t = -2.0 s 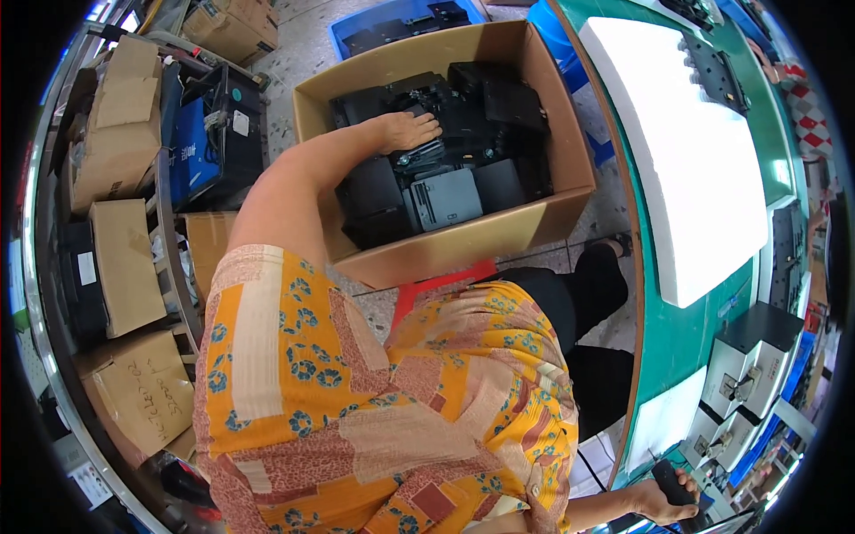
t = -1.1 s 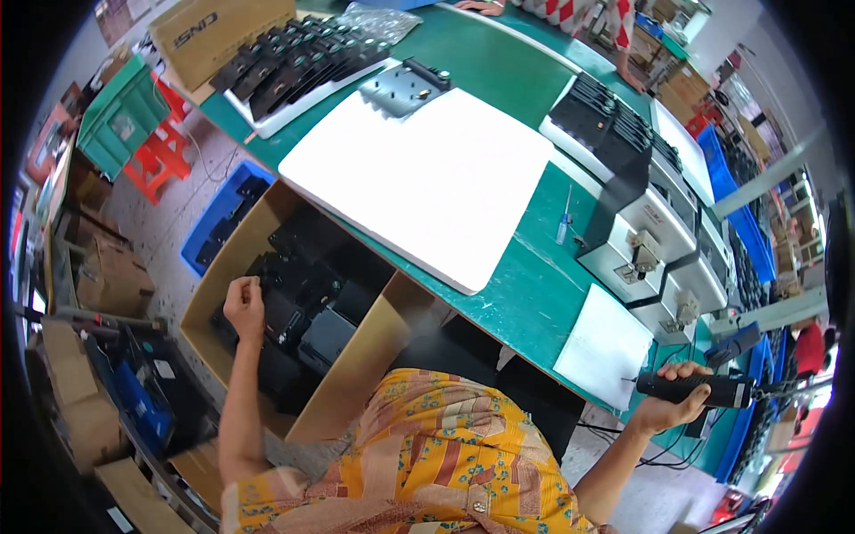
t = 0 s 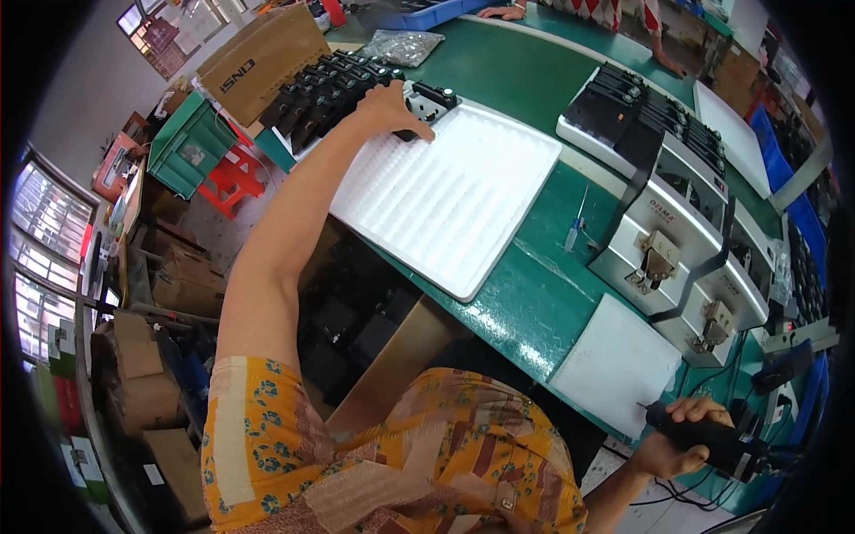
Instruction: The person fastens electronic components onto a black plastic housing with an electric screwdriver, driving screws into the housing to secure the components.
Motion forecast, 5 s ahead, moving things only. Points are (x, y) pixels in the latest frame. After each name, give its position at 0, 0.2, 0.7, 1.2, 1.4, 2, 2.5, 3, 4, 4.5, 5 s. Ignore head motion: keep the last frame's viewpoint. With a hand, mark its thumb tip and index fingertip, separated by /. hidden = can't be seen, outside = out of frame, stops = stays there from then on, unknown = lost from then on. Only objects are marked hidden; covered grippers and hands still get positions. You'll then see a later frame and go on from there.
black plastic housing: (419, 107) (419, 107) (415, 116) (607, 373) (609, 365) stops
black electric screwdriver: (708, 438) (707, 438) (706, 439) (709, 441) (710, 443) (712, 459) (703, 454) (717, 454) (738, 290) (735, 278) (731, 411)
left hand: (425, 136)/(395, 84) (425, 138)/(392, 88) (407, 167)/(397, 86) (557, 397)/(627, 340) (565, 386)/(631, 337) (564, 390)/(630, 338) (582, 390)/(601, 388) (587, 394)/(596, 389) (590, 414)/(618, 361) (591, 414)/(618, 362) (584, 422)/(616, 388)
right hand: (699, 454)/(713, 410) (697, 456)/(714, 410) (690, 462)/(714, 412) (699, 462)/(713, 406) (698, 460)/(717, 403) (706, 523)/(737, 437) (696, 525)/(724, 436) (711, 515)/(737, 430) (779, 363)/(750, 252) (777, 348)/(737, 241) (757, 474)/(754, 381)

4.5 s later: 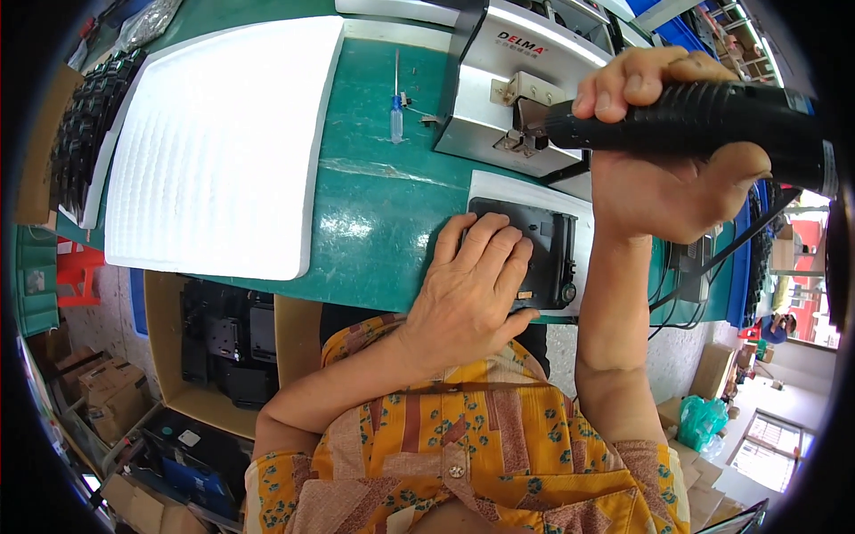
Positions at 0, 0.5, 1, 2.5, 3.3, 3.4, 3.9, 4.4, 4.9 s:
black electric screwdriver: (692, 123) (708, 282) (703, 302) (686, 298) (685, 299) (685, 298) (693, 320) stops
left hand: (523, 313)/(528, 247) (520, 326)/(540, 279) (533, 299)/(549, 282) (528, 323)/(559, 301) (520, 321)/(549, 309) (526, 320)/(548, 309) (543, 298)/(557, 290) (542, 295)/(558, 286) (529, 290)/(548, 284)
right hand: (775, 223)/(688, 69) (764, 349)/(733, 247) (757, 362)/(736, 278) (740, 366)/(709, 266) (740, 367)/(714, 273) (741, 367)/(715, 272) (734, 384)/(722, 297) (728, 390)/(720, 308) (732, 390)/(724, 302)

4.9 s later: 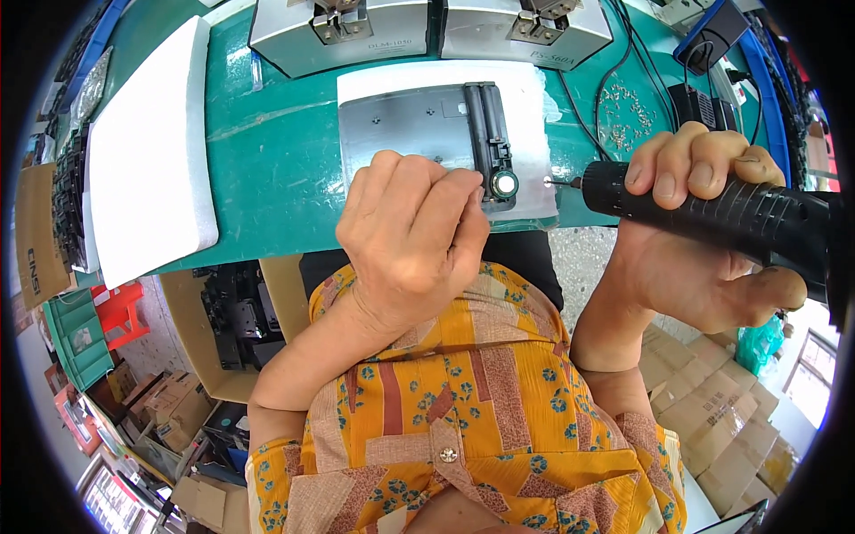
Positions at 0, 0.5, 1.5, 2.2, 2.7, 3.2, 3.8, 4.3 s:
black electric screwdriver: (711, 211) (703, 203) (701, 203) (689, 188) (678, 169) (662, 156) (633, 134) (664, 192)
left hand: (457, 196)/(468, 182) (481, 192)/(495, 181) (476, 196)/(487, 184) (468, 218)/(483, 205) (475, 226)/(506, 194) (486, 222)/(509, 191) (487, 240)/(504, 198) (493, 230)/(504, 196)
right hand: (790, 338)/(758, 160) (788, 343)/(750, 149) (790, 340)/(750, 149) (803, 331)/(746, 128) (803, 317)/(733, 104) (804, 302)/(704, 81) (793, 309)/(646, 55) (716, 345)/(649, 121)

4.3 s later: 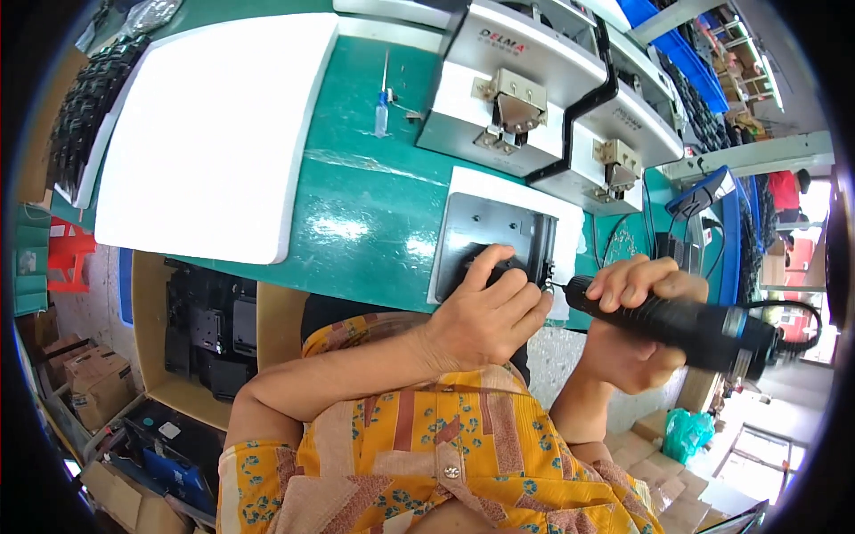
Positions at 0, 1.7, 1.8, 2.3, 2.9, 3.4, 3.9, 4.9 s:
black electric screwdriver: (671, 322) (663, 114) (661, 113) (675, 111) (682, 334) (661, 332) (657, 333) (672, 388)
left hand: (527, 320)/(544, 298) (532, 323)/(548, 299) (532, 323)/(548, 299) (533, 327)/(546, 302) (513, 299)/(544, 293) (512, 299)/(542, 298) (511, 295)/(534, 294) (506, 285)/(537, 285)
right hand: (688, 380)/(670, 287) (767, 218)/(673, 58) (768, 216)/(669, 56) (786, 216)/(669, 58) (733, 391)/(716, 308) (714, 403)/(697, 311) (708, 406)/(692, 312) (663, 453)/(673, 361)

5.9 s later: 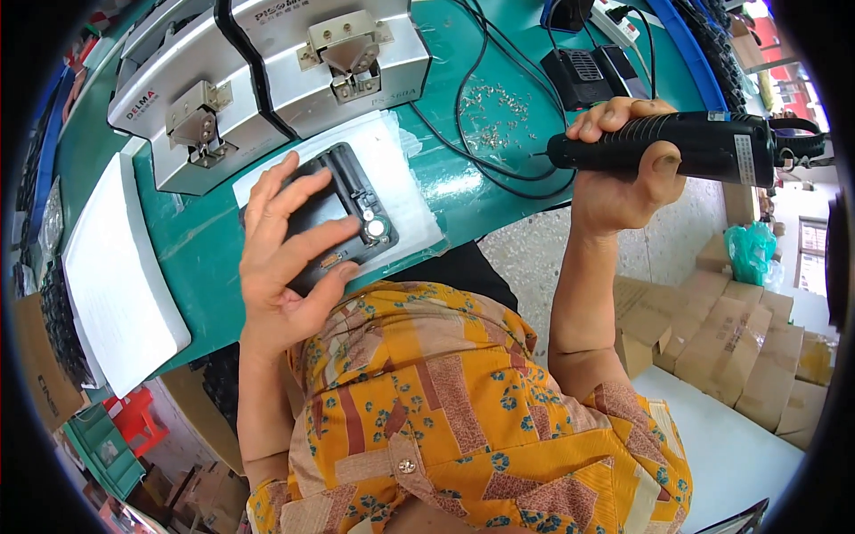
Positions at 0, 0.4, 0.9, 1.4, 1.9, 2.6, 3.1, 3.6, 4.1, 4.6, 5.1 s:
black electric screwdriver: (663, 147) (650, 198) (489, 241) (441, 240) (443, 253) (443, 273) (395, 257) (368, 295) (421, 265) (413, 247) (384, 250)
left hand: (343, 263)/(352, 228) (384, 264)/(386, 255) (372, 261)/(364, 257) (373, 263)/(359, 255) (369, 262)/(356, 255) (369, 269)/(361, 263) (332, 281)/(317, 276) (349, 282)/(336, 276) (333, 278)/(327, 266) (327, 268)/(324, 260) (329, 266)/(326, 260)
right hand: (661, 151)/(642, 101) (743, 265)/(659, 147) (700, 351)/(481, 155) (698, 371)/(429, 143) (685, 415)/(442, 164) (683, 438)/(445, 177) (624, 416)/(341, 179) (562, 490)/(300, 258) (617, 419)/(386, 211) (600, 401)/(377, 194) (562, 411)/(334, 198)

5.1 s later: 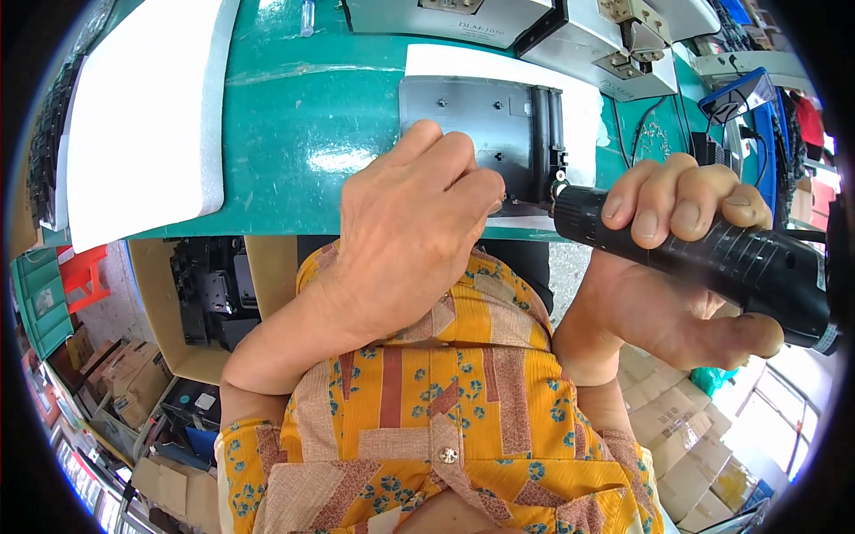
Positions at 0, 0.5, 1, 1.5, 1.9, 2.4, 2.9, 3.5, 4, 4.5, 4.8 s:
black electric screwdriver: (697, 250) (691, 248) (691, 233) (654, 264) (717, 228) (719, 228) (596, 268) (763, 272) (759, 264) (730, 345) (720, 352)
left hand: (478, 199)/(486, 192) (484, 198)/(487, 192) (480, 203)/(483, 195) (480, 208)/(472, 205) (491, 192)/(485, 188) (485, 198)/(478, 194) (465, 197)/(470, 194) (455, 194)/(462, 171) (452, 209)/(453, 191) (543, 278)/(553, 263) (515, 274)/(525, 255)
right hand: (758, 398)/(752, 213) (745, 380)/(723, 193) (742, 377)/(699, 170) (515, 331)/(548, 152) (742, 299)/(690, 160) (680, 329)/(629, 146) (496, 325)/(546, 179) (769, 276)/(764, 238) (770, 286)/(766, 232) (760, 448)/(777, 338) (757, 455)/(774, 347)

